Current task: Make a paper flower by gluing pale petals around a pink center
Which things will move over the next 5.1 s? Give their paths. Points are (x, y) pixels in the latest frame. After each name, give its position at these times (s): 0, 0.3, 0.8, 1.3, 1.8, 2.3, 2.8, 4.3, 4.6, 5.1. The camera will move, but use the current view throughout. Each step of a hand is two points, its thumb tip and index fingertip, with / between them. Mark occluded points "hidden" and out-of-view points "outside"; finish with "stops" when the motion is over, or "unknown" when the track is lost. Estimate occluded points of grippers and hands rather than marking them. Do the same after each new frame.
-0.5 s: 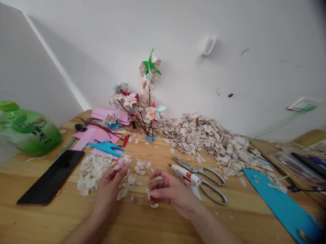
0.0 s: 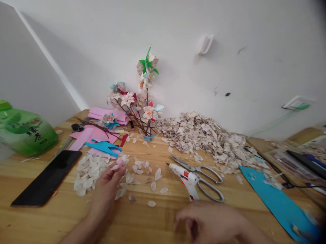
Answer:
paper flower with pink center: (121, 161) (119, 161) (120, 162) (124, 162) (119, 160) (115, 159) (96, 155) (139, 178) (145, 183) (94, 153)
left hand: (125, 167)/(123, 167) (124, 165)/(123, 167) (125, 165)/(123, 168) (132, 168)/(130, 170) (123, 162)/(122, 165) (120, 160)/(118, 162) (104, 155)/(101, 161) (143, 183)/(145, 180) (150, 190)/(150, 187) (103, 152)/(98, 157)
right hand: outside/(174, 237) (172, 189)/(159, 177) (161, 185)/(152, 167) (150, 178)/(143, 162) (146, 176)/(136, 162) (134, 184)/(129, 167) (148, 178)/(141, 166) (158, 186)/(153, 183) (157, 196)/(152, 196) (145, 184)/(134, 175)

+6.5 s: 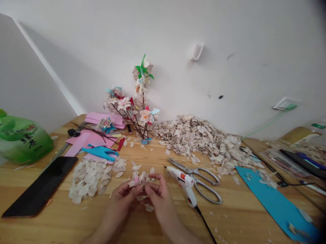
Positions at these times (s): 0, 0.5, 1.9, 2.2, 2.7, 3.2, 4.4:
white hot glue gun: (183, 180) (183, 180) (183, 180) (182, 179) (183, 196) (174, 201) (174, 199)
pale petal: (145, 180) (147, 185) (163, 194) stops
left hand: (143, 186)/(144, 183) (144, 189)/(145, 190) (142, 183)/(144, 184) (142, 181)/(142, 185) (142, 183)/(143, 183) stops
right hand: (145, 182)/(149, 178) (151, 191)/(155, 178) (198, 186)/(202, 166) (179, 193)/(179, 176) (176, 204)/(177, 206) (169, 210)/(174, 213) (169, 209)/(168, 205)

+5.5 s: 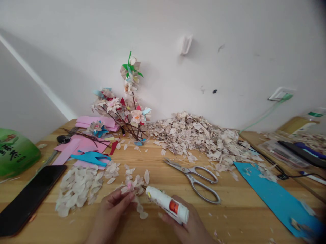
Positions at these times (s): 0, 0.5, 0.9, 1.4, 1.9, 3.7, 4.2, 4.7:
paper flower with pink center: (130, 186) (129, 187) (134, 204) (148, 213) (172, 218) hidden (183, 218) (185, 217)
white hot glue gun: (168, 204) (175, 180) stops
left hand: (136, 192)/(138, 192) (134, 191)/(136, 188) (136, 207)/(144, 202) (142, 218)/(149, 208) (151, 198)/(143, 188) (161, 231)/(183, 223) (138, 226)/(158, 176) (169, 219)/(168, 174)
right hand: (162, 214)/(165, 216) (172, 187)/(174, 183) (168, 204)/(164, 199) (155, 207)/(149, 211) (168, 212)/(164, 212) (178, 213)/(169, 210) (170, 211)/(173, 221) (169, 217)/(174, 225)

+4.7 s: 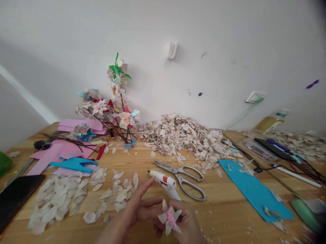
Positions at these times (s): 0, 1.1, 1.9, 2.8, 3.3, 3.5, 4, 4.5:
paper flower with pink center: (170, 218) (162, 205) (140, 213) (51, 163) (66, 167) (74, 168) (86, 171) (89, 173)
left hand: (154, 222)/(155, 176) (154, 221)/(147, 179) (146, 220)/(131, 188) (61, 165)/(57, 170) (74, 169)/(75, 175) (81, 172)/(83, 178) (92, 175)/(94, 180) (95, 177)/(97, 183)

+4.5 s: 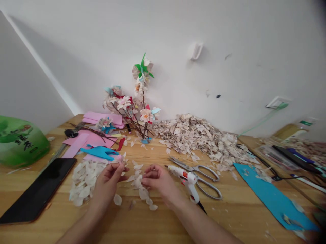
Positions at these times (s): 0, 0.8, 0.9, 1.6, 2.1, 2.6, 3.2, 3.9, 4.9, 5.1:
paper flower with pink center: (120, 159) (131, 171) (124, 166) (119, 160) (123, 163) (117, 162) (114, 160) (129, 167) (123, 162) (122, 161)
left hand: (126, 164)/(125, 169) (137, 177)/(133, 184) (132, 172)/(128, 179) (127, 163)/(123, 164) (133, 169)/(132, 169) (125, 165)/(123, 164) (123, 163)/(120, 165) (138, 171)/(136, 172) (132, 164)/(129, 166) (130, 164)/(128, 166)
right hand: (141, 180)/(145, 175) (145, 190)/(150, 182) (148, 193)/(147, 186) (144, 170)/(138, 166) (149, 175)/(152, 169) (153, 182)/(152, 174) (156, 191)/(145, 173) (155, 189)/(147, 172) (135, 208)/(129, 192) (137, 200)/(129, 194)

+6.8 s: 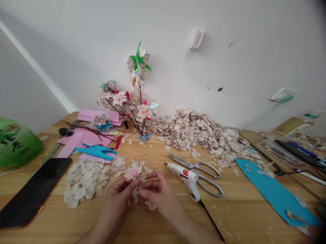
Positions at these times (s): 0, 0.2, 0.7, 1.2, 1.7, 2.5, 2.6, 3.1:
paper flower with pink center: (134, 173) (134, 172) (145, 180) (139, 176) (137, 175) (138, 176) stops
white hot glue gun: (185, 175) (185, 175) (185, 175) (185, 175) (184, 174) (180, 196) (179, 200) (177, 199)
pale petal: (141, 186) (143, 184) (147, 197) (164, 191) (164, 191) hidden hidden hidden
left hand: (140, 180)/(138, 185) (140, 178)/(138, 183) (147, 188)/(146, 196) (141, 183)/(141, 185) (142, 182)/(139, 186) (144, 182)/(140, 187) stops
right hand: (139, 193)/(148, 180) (143, 186)/(153, 176) (147, 201)/(153, 180) (172, 187)/(179, 174) (187, 189)/(185, 173) unknown

